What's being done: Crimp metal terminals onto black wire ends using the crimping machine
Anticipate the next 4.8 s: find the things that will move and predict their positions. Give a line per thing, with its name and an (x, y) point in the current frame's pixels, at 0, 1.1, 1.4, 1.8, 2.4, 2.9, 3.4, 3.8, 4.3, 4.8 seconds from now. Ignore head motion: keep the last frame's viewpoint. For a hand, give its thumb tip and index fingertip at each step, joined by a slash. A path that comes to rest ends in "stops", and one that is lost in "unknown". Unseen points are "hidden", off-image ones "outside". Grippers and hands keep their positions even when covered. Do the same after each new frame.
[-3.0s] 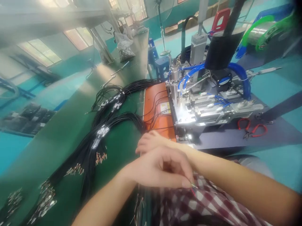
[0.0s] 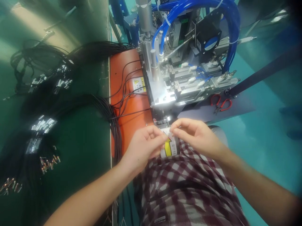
black wire with stripped end: (168, 134) (169, 132) (172, 125) (170, 123) (169, 125) (170, 123) (171, 125) (173, 128) stops
left hand: (171, 137)/(161, 143) (172, 135)/(168, 139) (173, 126)/(168, 131) (171, 122)/(168, 128) (171, 124)/(166, 129) (170, 126)/(168, 130) (169, 129)/(169, 133) (175, 129)/(169, 134) stops
right hand: (172, 130)/(171, 135) (171, 130)/(174, 138) (176, 120)/(177, 130) (171, 124)/(172, 127) (170, 124)/(173, 129) (171, 125)/(172, 129) (171, 126)/(173, 130) (176, 128)/(179, 131) (173, 129)/(175, 131) (172, 129)/(176, 132)

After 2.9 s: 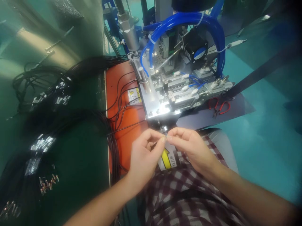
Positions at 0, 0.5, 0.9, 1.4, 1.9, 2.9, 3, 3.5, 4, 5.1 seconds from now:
black wire with stripped end: (166, 136) (167, 138) (169, 141) stops
left hand: (166, 139)/(164, 143) (166, 143)/(166, 146) (171, 142)/(165, 148) stops
right hand: (166, 139)/(169, 142) (167, 140)/(169, 143) (172, 141)/(175, 145) (169, 143)/(171, 144) (167, 143)/(172, 145) (170, 142)/(174, 147) (170, 140)/(174, 146) (169, 141)/(173, 147) (169, 140)/(174, 147) (172, 134)/(174, 146)

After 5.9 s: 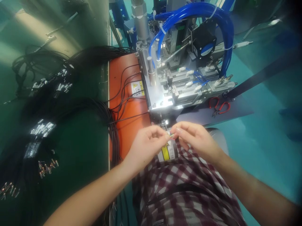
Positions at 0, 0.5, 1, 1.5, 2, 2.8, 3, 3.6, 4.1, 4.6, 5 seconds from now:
black wire with stripped end: (170, 136) (170, 135) (166, 127) (165, 123) stops
left hand: (171, 135)/(166, 142) (172, 136)/(168, 142) (163, 131)/(163, 131) (157, 127)/(164, 125) (155, 127)/(163, 123) (157, 127)/(164, 123) stops
right hand: (173, 131)/(173, 137) (172, 132)/(176, 140) (171, 121)/(175, 129) (170, 119)/(173, 126) (168, 117)/(171, 124) (168, 118)/(170, 125) (168, 119)/(170, 125) (169, 119)/(170, 125) (169, 118)/(170, 124) (167, 118)/(171, 125) (170, 119)/(171, 124)

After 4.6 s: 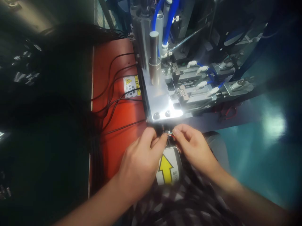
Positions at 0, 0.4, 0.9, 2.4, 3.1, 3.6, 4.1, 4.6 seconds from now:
left hand: (161, 143)/(165, 135) (160, 144)/(165, 135) (160, 143)/(166, 135) (158, 147)/(167, 136) (158, 145)/(166, 135) (156, 145)/(166, 136) (154, 145)/(165, 135) (151, 141)/(162, 137)
right hand: (171, 128)/(177, 139) (174, 130)/(176, 137) (174, 129)/(176, 138) (177, 134)/(178, 141) (170, 127)/(172, 132) (170, 126)/(175, 135) (174, 128)/(174, 136) (176, 130)/(177, 138)

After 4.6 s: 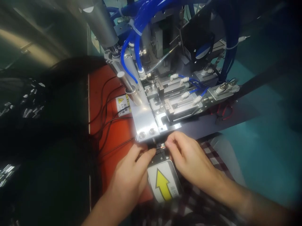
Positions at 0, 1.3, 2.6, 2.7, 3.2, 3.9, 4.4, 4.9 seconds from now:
black wire with stripped end: (158, 149) (145, 158) (141, 158) (140, 158) (140, 160) (140, 156) (138, 157) (136, 158)
left hand: (144, 158)/(156, 152) (140, 164)/(141, 161) (115, 182)/(134, 161) (115, 180)/(134, 162) (116, 180)/(132, 163) (115, 180)/(132, 162) (115, 178)/(131, 161) (123, 191)/(130, 162)
right hand: (169, 142)/(171, 151) (168, 142)/(173, 153) (166, 143)/(172, 151) (166, 143)/(171, 152) (166, 148)/(173, 155) (183, 139)/(187, 150) (203, 162)/(207, 173) (209, 182)/(213, 191)

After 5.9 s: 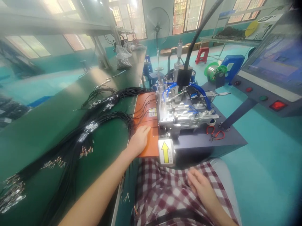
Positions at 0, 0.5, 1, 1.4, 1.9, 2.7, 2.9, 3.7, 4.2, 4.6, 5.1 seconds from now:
black wire with stripped end: hidden hidden (134, 191) (147, 175) (155, 152) (144, 173) (142, 168) (145, 173) (145, 173) (145, 173) hidden
black wire with stripped end: hidden hidden hidden hidden hidden hidden hidden (128, 146) (152, 127) (162, 139) (165, 139)
left hand: (145, 135)/(152, 129) (146, 134)/(153, 130) (145, 133)/(153, 124) (143, 131)/(149, 120) (145, 130)/(152, 122) (145, 133)/(153, 126) (147, 131)/(153, 124) (114, 121)/(118, 120) (135, 143)/(131, 132) (134, 142)/(136, 129) (164, 142)/(169, 146)
right hand: (187, 171)/(192, 183) (167, 183)/(173, 191) (140, 194)/(142, 200) (148, 182)/(151, 190) (164, 156)/(161, 156) (150, 187)/(144, 184) (148, 170)/(144, 174) (133, 155)/(130, 156) (158, 129)/(156, 133) (165, 143)/(166, 145) (176, 150)/(174, 144)

